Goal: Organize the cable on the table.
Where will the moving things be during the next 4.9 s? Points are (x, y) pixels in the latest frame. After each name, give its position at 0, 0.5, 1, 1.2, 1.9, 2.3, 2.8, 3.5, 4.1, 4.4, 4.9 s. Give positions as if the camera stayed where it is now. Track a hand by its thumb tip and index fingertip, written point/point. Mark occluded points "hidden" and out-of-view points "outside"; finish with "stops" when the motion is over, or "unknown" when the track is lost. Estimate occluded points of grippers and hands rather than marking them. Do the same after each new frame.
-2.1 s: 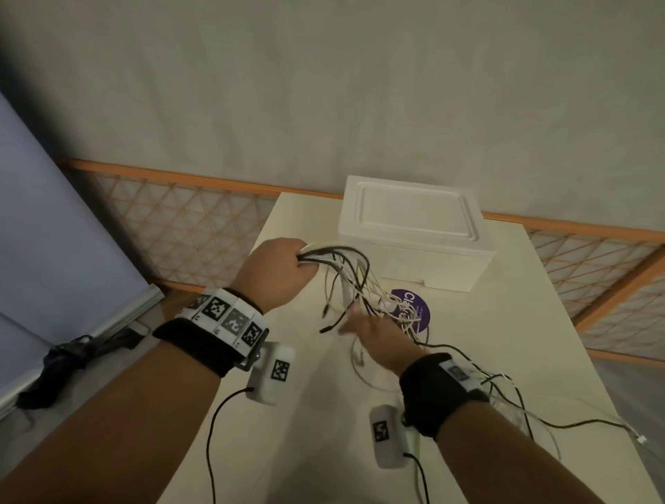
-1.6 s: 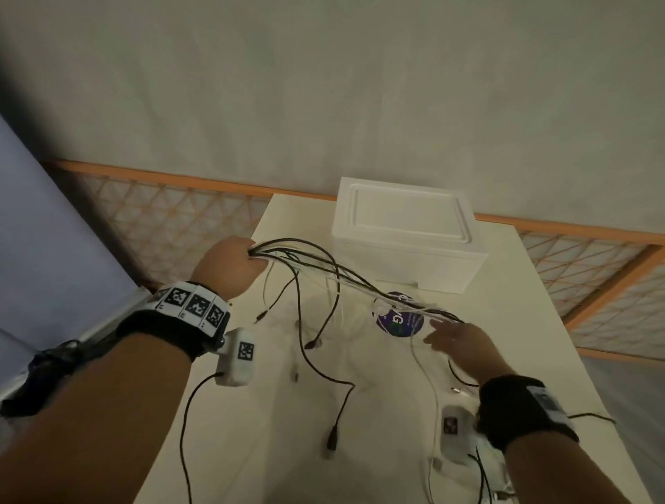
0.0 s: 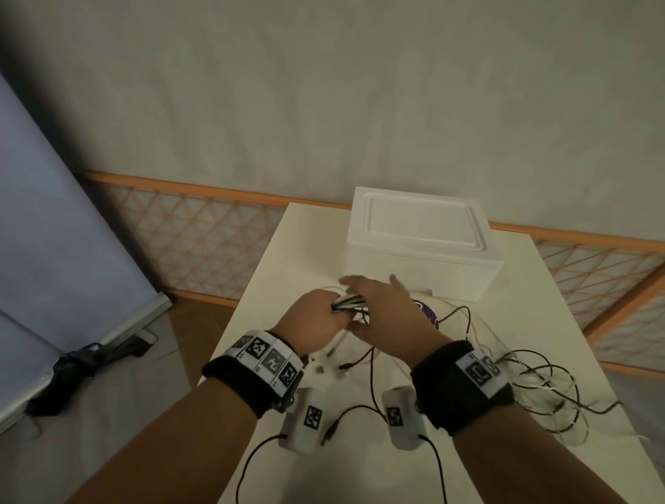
bundle of black and white cables: (351, 306) (347, 291) (351, 314) (395, 325) (340, 330) (348, 325) (360, 295) (359, 295) (350, 320) (363, 322) (349, 313)
left hand: (350, 310)/(339, 324) (361, 320)/(355, 327) (341, 339)/(329, 342) (338, 322)/(335, 315) (320, 329)/(318, 335) (331, 320)/(325, 327) (375, 333)/(368, 342) (377, 326)/(366, 339) (377, 308)/(392, 296) (380, 305)/(394, 264) (347, 307)/(365, 268)
right hand: (346, 322)/(341, 282) (354, 291)/(351, 286) (356, 318)/(361, 306) (344, 343)/(321, 294) (338, 340)/(335, 328) (342, 329)/(331, 319) (368, 294)/(377, 297) (365, 290)/(373, 284) (333, 314)/(332, 299) unknown

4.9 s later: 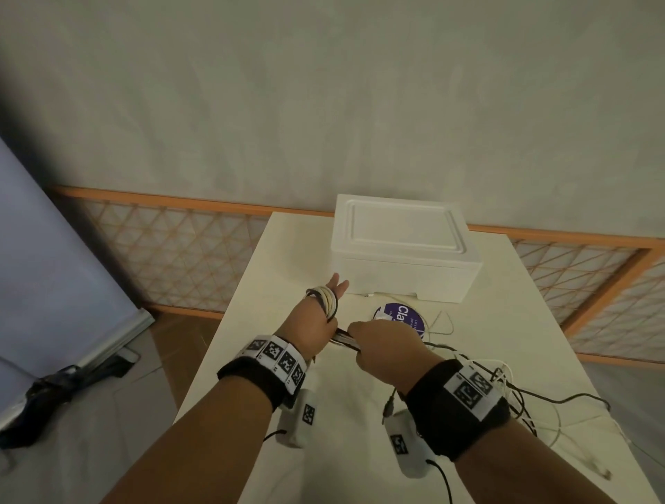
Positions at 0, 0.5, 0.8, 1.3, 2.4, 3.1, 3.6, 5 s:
bundle of black and white cables: (335, 322) (361, 325) (357, 334) (326, 329) (313, 317) (332, 317) (369, 324) (374, 338)
left hand: (333, 316)/(349, 275) (395, 346)/(379, 354) (352, 338)/(340, 336) (295, 333)/(290, 333) (261, 317)/(259, 318) (325, 326)/(318, 326) (381, 353)/(364, 349) (405, 323)/(412, 308)
right hand: (361, 344)/(354, 336) (374, 327)/(370, 312) (391, 335)/(388, 321) (436, 336)/(457, 337) (425, 345)/(448, 283) (358, 347)/(359, 283) (387, 308)/(384, 308) unknown

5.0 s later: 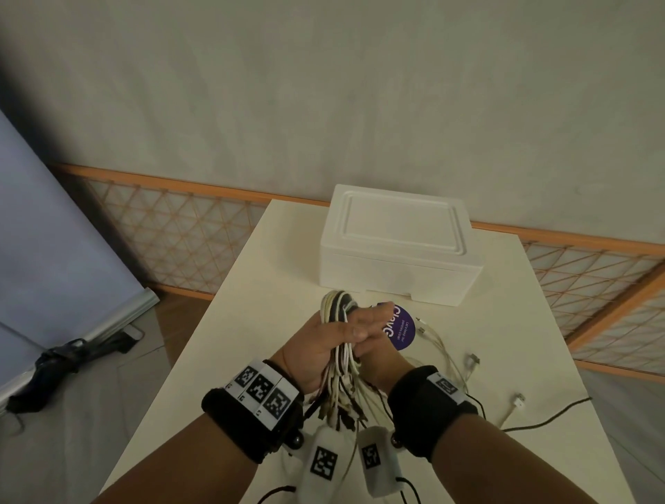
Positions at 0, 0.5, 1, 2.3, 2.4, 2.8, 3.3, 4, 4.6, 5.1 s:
bundle of black and white cables: (341, 348) (324, 340) (298, 333) (286, 356) (270, 359) (310, 354) (335, 362) (335, 370) (310, 413) (341, 374)
left hand: (372, 336)/(389, 317) (337, 304)/(346, 304) (311, 323)/(309, 324) (285, 368)/(277, 359) (264, 371)/(259, 361) (311, 373)/(298, 364) (344, 399)/(336, 392) (340, 407)/(331, 394) (341, 390)/(342, 395) (345, 417)/(340, 410)

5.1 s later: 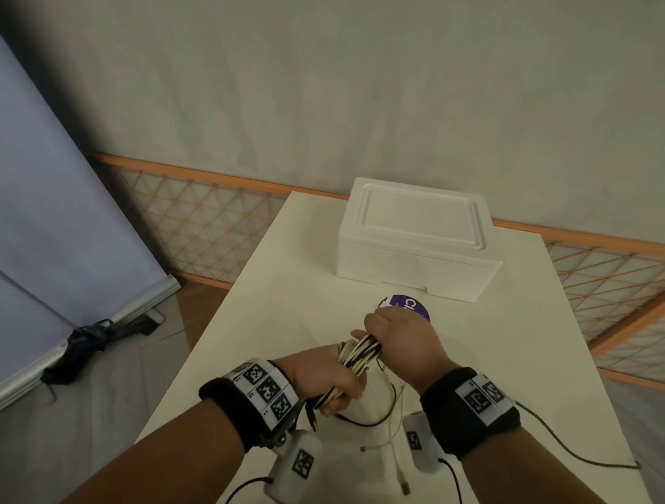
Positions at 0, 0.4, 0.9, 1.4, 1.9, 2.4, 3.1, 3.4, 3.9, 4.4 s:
bundle of black and white cables: (356, 355) (359, 358) (348, 349) (341, 339) (339, 320) (331, 321) (304, 345) (305, 332) (313, 387) (353, 377)
left hand: (359, 395)/(354, 388) (370, 403)/(377, 395) (372, 365)/(404, 344) (364, 319)/(381, 296) (371, 333)/(371, 303) (355, 332)/(343, 334) (311, 307)/(317, 298) (316, 298)/(321, 281) (336, 370)/(335, 380) (354, 405)/(355, 403)
right hand: (355, 327)/(373, 339) (349, 315)/(363, 331) (352, 325)/(357, 344) (342, 366)/(337, 341) (343, 374)/(347, 380) (351, 367)/(359, 356) (357, 371)/(362, 362) (382, 360)/(357, 347) (321, 371)/(295, 339) (322, 352)/(316, 342)

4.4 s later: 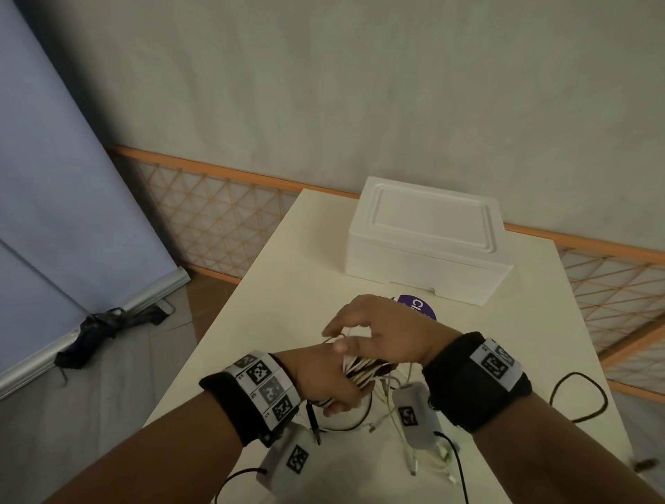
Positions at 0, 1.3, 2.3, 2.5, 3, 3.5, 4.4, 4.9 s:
bundle of black and white cables: (359, 371) (338, 337) (318, 329) (324, 330) (328, 341) (328, 320) (320, 330) (332, 335)
left hand: (359, 399)/(360, 397) (360, 316)/(393, 296) (335, 298)/(340, 277) (330, 293)/(359, 271) (345, 311)/(352, 288) (359, 322)/(352, 315) (348, 369)/(345, 353) (350, 364)/(353, 360)
right hand: (329, 345)/(323, 335) (342, 340)/(337, 317) (345, 359)/(354, 355) (357, 364)/(362, 359) (387, 407)/(377, 388) (384, 413)/(377, 394) (332, 341)/(332, 327) (338, 331)/(340, 320)

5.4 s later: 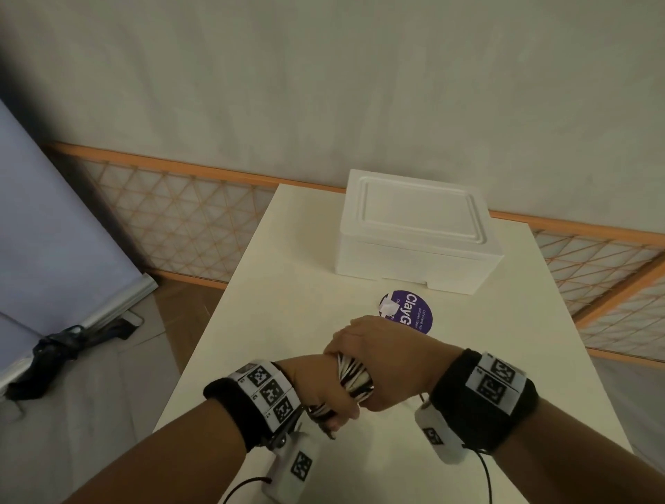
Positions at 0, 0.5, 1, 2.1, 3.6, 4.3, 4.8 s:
bundle of black and white cables: (351, 378) (353, 376) (352, 364) (333, 333) (334, 361) (339, 363) (333, 349)
left hand: (353, 412)/(347, 413) (358, 421)/(353, 424) (358, 392)/(354, 398) (347, 346)/(345, 339) (359, 356)/(350, 372) (362, 378)/(358, 368) (341, 366)/(343, 353)
right hand: (357, 402)/(326, 353) (353, 408)/(341, 356) (360, 376)/(345, 345) (371, 321)/(380, 319) (350, 314)/(342, 312) (345, 310)/(340, 304) (360, 316)/(347, 291)

